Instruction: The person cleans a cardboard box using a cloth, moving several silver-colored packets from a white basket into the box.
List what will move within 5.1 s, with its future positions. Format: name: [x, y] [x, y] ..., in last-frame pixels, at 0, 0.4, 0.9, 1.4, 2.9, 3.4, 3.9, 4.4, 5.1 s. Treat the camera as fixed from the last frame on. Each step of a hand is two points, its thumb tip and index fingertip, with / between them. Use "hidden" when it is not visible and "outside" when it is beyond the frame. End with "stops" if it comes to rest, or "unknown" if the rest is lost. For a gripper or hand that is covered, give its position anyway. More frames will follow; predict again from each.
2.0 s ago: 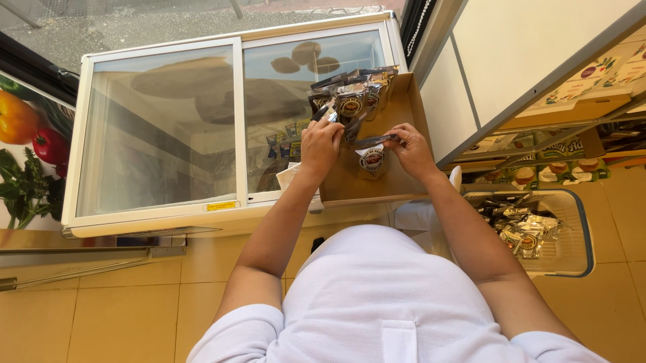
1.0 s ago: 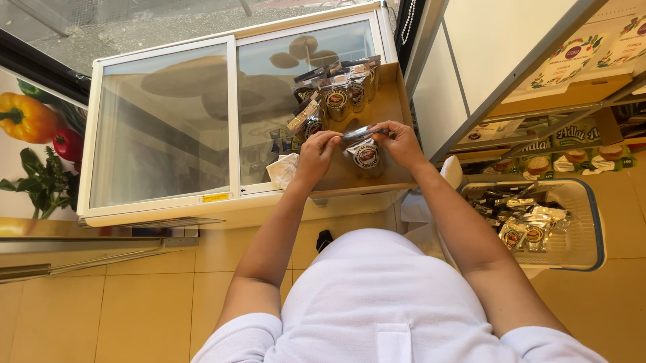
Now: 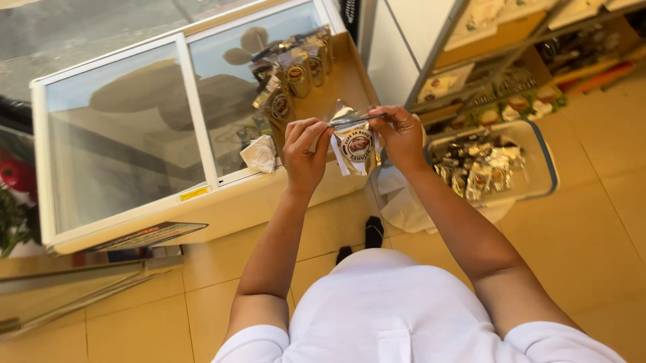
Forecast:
first bunch of silver packets: [355, 143] [407, 186] [513, 217] [558, 203] [496, 175] [484, 179] [488, 177] [488, 177] hidden
left hand: [331, 128]/[331, 126] [398, 175]/[398, 172] [570, 230]/[566, 224] [638, 204]/[638, 197] [514, 149]/[515, 143] [508, 161]/[508, 152] [556, 159]/[557, 152] [636, 186]/[635, 171] [504, 218]/[496, 218]
right hand: [368, 120]/[371, 114] [429, 174]/[436, 167] [585, 224]/[591, 219] outside [540, 151]/[543, 148] [534, 149]/[532, 144] [596, 164]/[589, 158] [643, 157]/[636, 157] [523, 178]/[520, 170]

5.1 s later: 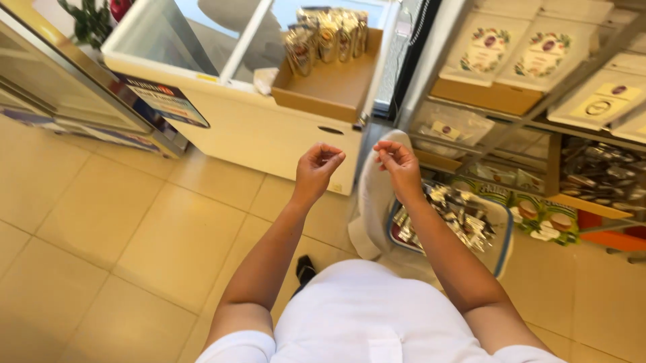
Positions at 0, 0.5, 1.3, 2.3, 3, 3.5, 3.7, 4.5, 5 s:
second bunch of silver packets: [300, 51] [300, 51] [300, 48] [317, 63] [316, 61] [348, 127] [373, 174] [457, 209] [447, 205]
left hand: [343, 157]/[339, 154] [259, 109]/[261, 108] [276, 28]/[267, 7] [298, 13]/[298, 10] [300, 9]/[298, 8] [339, 79]/[339, 77] [371, 137]/[372, 133] [454, 194]/[458, 177] [450, 202]/[442, 198]
right hand: [381, 152]/[381, 144] [312, 109]/[316, 99] [328, 13]/[335, 1] [328, 31]/[326, 26] [310, 39]/[320, 33] [351, 108]/[358, 111] [383, 162]/[393, 164] [482, 202]/[485, 204] [464, 198]/[467, 206]

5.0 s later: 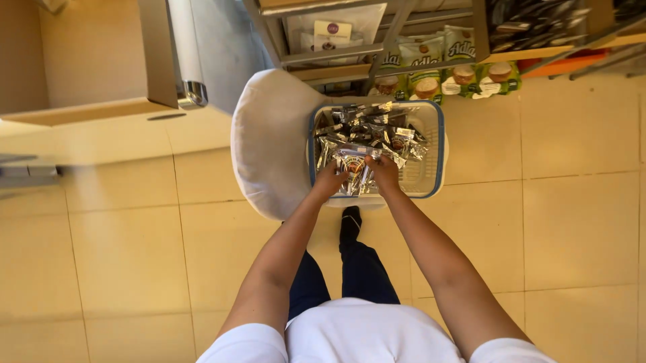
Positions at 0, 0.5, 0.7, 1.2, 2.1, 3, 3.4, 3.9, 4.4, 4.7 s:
second bunch of silver packets: [353, 168] [349, 147] [337, 142] hidden hidden hidden hidden hidden hidden hidden
third bunch of silver packets: [98, 1] [98, 1] [98, 1] [98, 1] [98, 1] outside outside [46, 3] [69, 98] [211, 232]
left hand: [350, 175]/[342, 168] [340, 161]/[333, 150] [338, 166]/[331, 156] [281, 193]/[286, 180] outside outside outside outside outside [155, 231]/[155, 233]
right hand: [366, 158]/[372, 165] [366, 142]/[373, 135] [364, 156]/[366, 148] [308, 172]/[305, 162] [74, 137]/[75, 120] outside outside outside [111, 80]/[124, 73] [253, 206]/[263, 196]

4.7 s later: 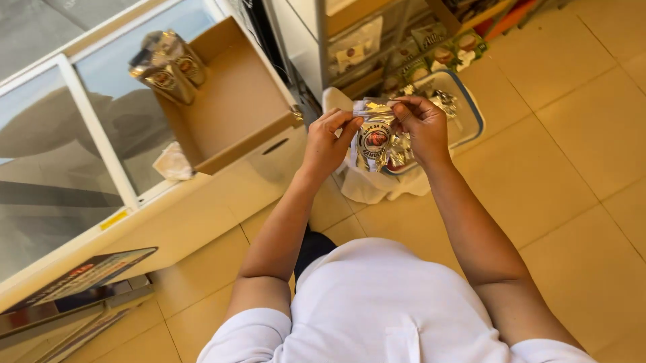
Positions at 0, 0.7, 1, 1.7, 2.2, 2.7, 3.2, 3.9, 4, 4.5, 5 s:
third bunch of silver packets: [374, 136] [452, 89] [448, 76] [417, 110] [421, 115] hidden hidden hidden hidden hidden hidden
fourth bunch of silver packets: [168, 82] [168, 82] [168, 82] [168, 82] [168, 82] [168, 82] [168, 82] [168, 82] [168, 82] [168, 82] [177, 67]
left hand: [362, 120]/[359, 125] [433, 81]/[429, 85] [432, 75]/[431, 77] [415, 120]/[404, 116] [409, 123]/[405, 115] [398, 120]/[393, 109] [272, 216]/[263, 207] [182, 128]/[170, 120] [173, 113]/[162, 106] [124, 62]/[106, 59] [127, 63]/[124, 62]
right hand: [396, 105]/[397, 99] [448, 105]/[453, 84] [448, 92]/[453, 79] [417, 121]/[422, 109] [431, 105]/[427, 99] [404, 109]/[398, 100] [316, 148]/[309, 135] [210, 61]/[204, 48] [197, 54]/[193, 42] [170, 38]/[172, 27] [173, 50]/[171, 33]

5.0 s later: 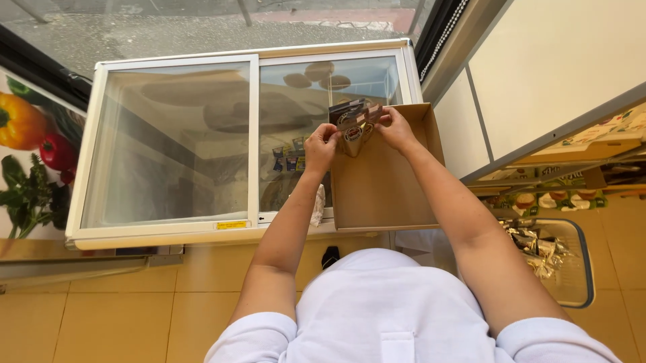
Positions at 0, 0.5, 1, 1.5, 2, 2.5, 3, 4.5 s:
fourth bunch of silver packets: [354, 130] [375, 154] [451, 192] [586, 262] [609, 293] [584, 299] [593, 289] hidden
left hand: [339, 134]/[337, 132] [363, 139]/[365, 134] [454, 188]/[454, 179] [621, 317]/[617, 286] [640, 336]/[615, 303] [608, 319]/[591, 301] [633, 308]/[610, 281] outside
right hand: [371, 128]/[376, 112] [384, 149]/[390, 145] [476, 194]/[484, 194] outside outside [632, 304]/[637, 305] [625, 281]/[626, 281] outside/[640, 298]

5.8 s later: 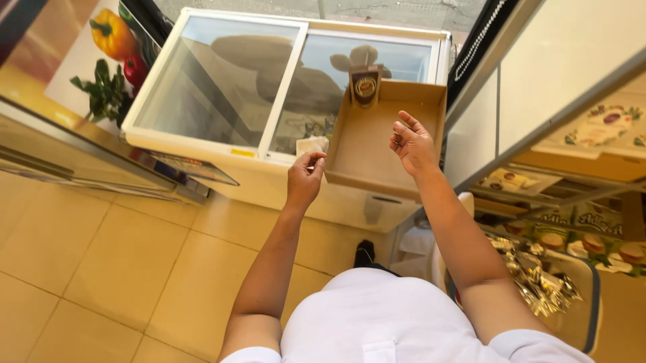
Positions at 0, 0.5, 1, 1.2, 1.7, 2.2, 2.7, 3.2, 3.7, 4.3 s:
dark brown and silver packet: [365, 86] [364, 90] [381, 100] [400, 109] [449, 167] [567, 286] [587, 292] [564, 279] [550, 269] [582, 272]
crumpled white cloth: [312, 146] [317, 138] [341, 95] [366, 89] [427, 134] [542, 262] [574, 266] [561, 273] [555, 274] [559, 266]
left hand: [322, 161]/[325, 158] [319, 142]/[322, 132] [333, 92]/[339, 81] [356, 87]/[364, 73] [415, 135]/[430, 123] [534, 267]/[563, 267] [575, 267]/[593, 264] [569, 274]/[577, 268] [567, 277]/[571, 270] [573, 275]/[575, 264]
right hand: [398, 124]/[403, 114] [372, 75]/[386, 62] [386, 81]/[390, 80] [409, 90]/[411, 91] [472, 166]/[474, 169] [615, 312]/[609, 311] [632, 307]/[625, 307] [592, 276]/[585, 276] [566, 260]/[561, 258] [564, 276]/[559, 270]

